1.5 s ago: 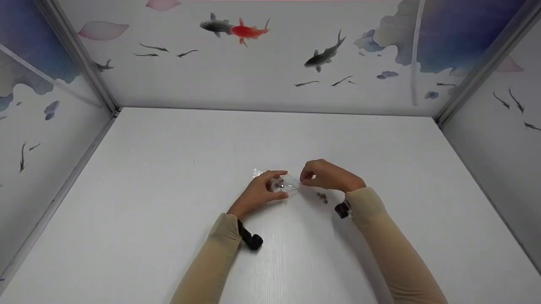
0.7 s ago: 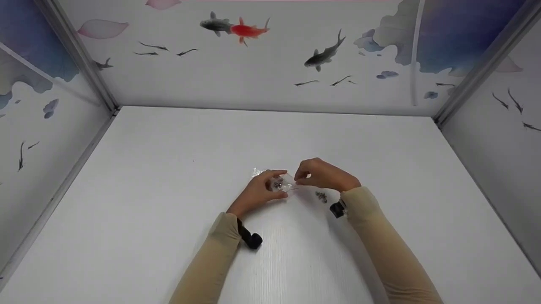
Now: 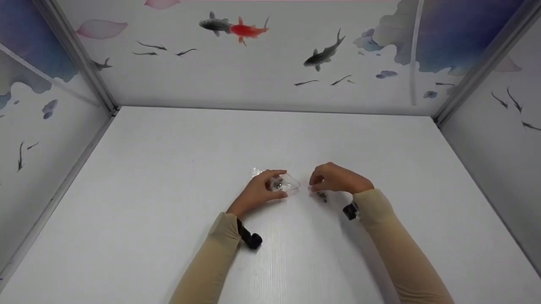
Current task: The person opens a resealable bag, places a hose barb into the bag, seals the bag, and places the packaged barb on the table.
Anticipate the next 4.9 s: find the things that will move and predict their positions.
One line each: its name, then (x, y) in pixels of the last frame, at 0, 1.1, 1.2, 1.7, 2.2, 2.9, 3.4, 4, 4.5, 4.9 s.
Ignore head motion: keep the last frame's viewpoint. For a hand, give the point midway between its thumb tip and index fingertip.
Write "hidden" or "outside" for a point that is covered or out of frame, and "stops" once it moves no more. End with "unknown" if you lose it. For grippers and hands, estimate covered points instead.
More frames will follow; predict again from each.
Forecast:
small metal hose barb: (319, 194) (318, 194) (318, 194) (314, 189) (306, 183) (293, 181) hidden hidden hidden hidden
right hand: (314, 190) (321, 196) (321, 195) (317, 190) (310, 185) (298, 183) (299, 184) (316, 190) (325, 194) (327, 194)

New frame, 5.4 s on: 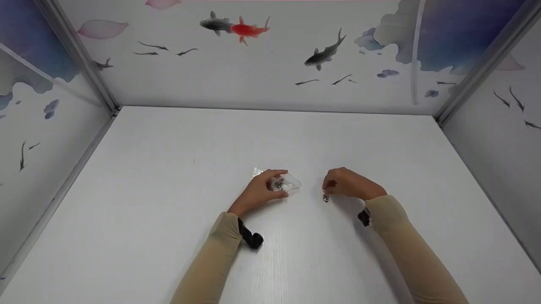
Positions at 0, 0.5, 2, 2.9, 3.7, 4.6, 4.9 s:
small metal hose barb: (325, 193) (320, 191) (293, 179) hidden hidden hidden hidden
right hand: (328, 194) (324, 191) (298, 183) (320, 192) stops

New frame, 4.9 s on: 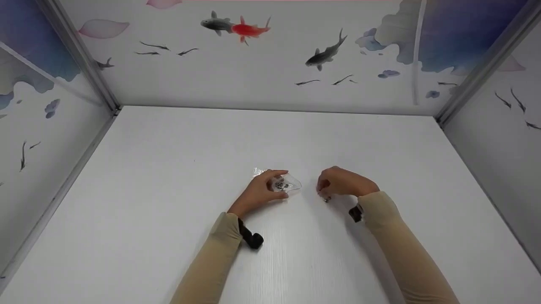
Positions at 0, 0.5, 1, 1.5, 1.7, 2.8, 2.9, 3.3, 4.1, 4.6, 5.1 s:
small metal hose barb: (320, 194) (309, 186) (298, 182) hidden hidden hidden hidden hidden hidden hidden hidden
small metal hose barb: (329, 198) (329, 198) (329, 198) (329, 198) (329, 198) (328, 198) (328, 198) (327, 198) (326, 196) (321, 192) (310, 184)
right hand: (323, 195) (313, 188) (302, 184) (299, 183) (303, 185) (331, 200) (331, 201) (332, 201) (330, 199) (327, 195) (314, 187)

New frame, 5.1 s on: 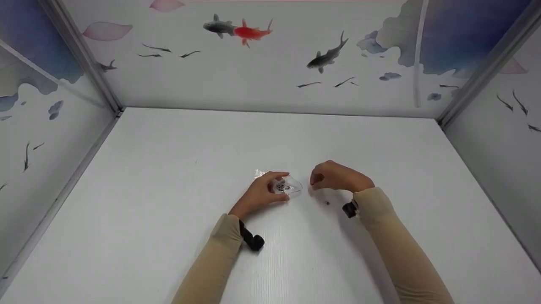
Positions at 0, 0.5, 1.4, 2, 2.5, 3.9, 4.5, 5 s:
small metal hose barb: (327, 203) (327, 203) (327, 203) (327, 203) (327, 203) (312, 187) (299, 185) (293, 185)
right hand: (315, 189) (304, 185) (310, 190) (327, 202) (331, 205) (316, 189) (303, 186) (299, 186)

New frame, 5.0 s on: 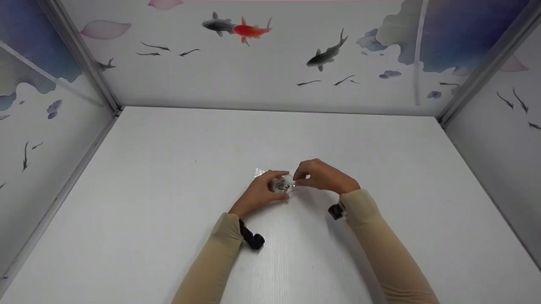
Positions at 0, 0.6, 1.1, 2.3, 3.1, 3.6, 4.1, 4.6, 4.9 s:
clear resealable bag: (281, 183) (282, 183) (282, 185) (284, 183) (290, 179) (292, 179) (295, 182) stops
left hand: (293, 185) (293, 182) (284, 168) (284, 166) (283, 162) (281, 161) (284, 164) stops
right hand: (299, 185) (299, 186) (295, 198) (306, 179) (314, 165) stops

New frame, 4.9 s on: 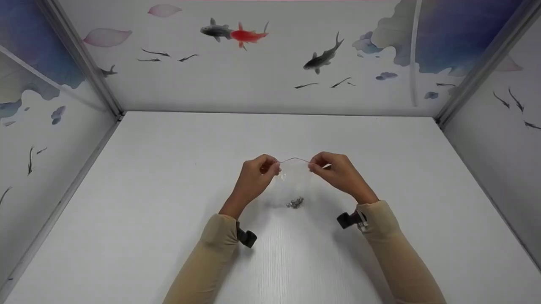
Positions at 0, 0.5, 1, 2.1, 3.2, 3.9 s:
clear resealable bag: (292, 182) (293, 183) (292, 184) (293, 185) (293, 186) (298, 194)
left hand: (284, 166) (286, 167) (287, 167) (291, 168) (290, 171) (291, 180)
right hand: (312, 168) (309, 169) (309, 169) (304, 170) (303, 171) (318, 180)

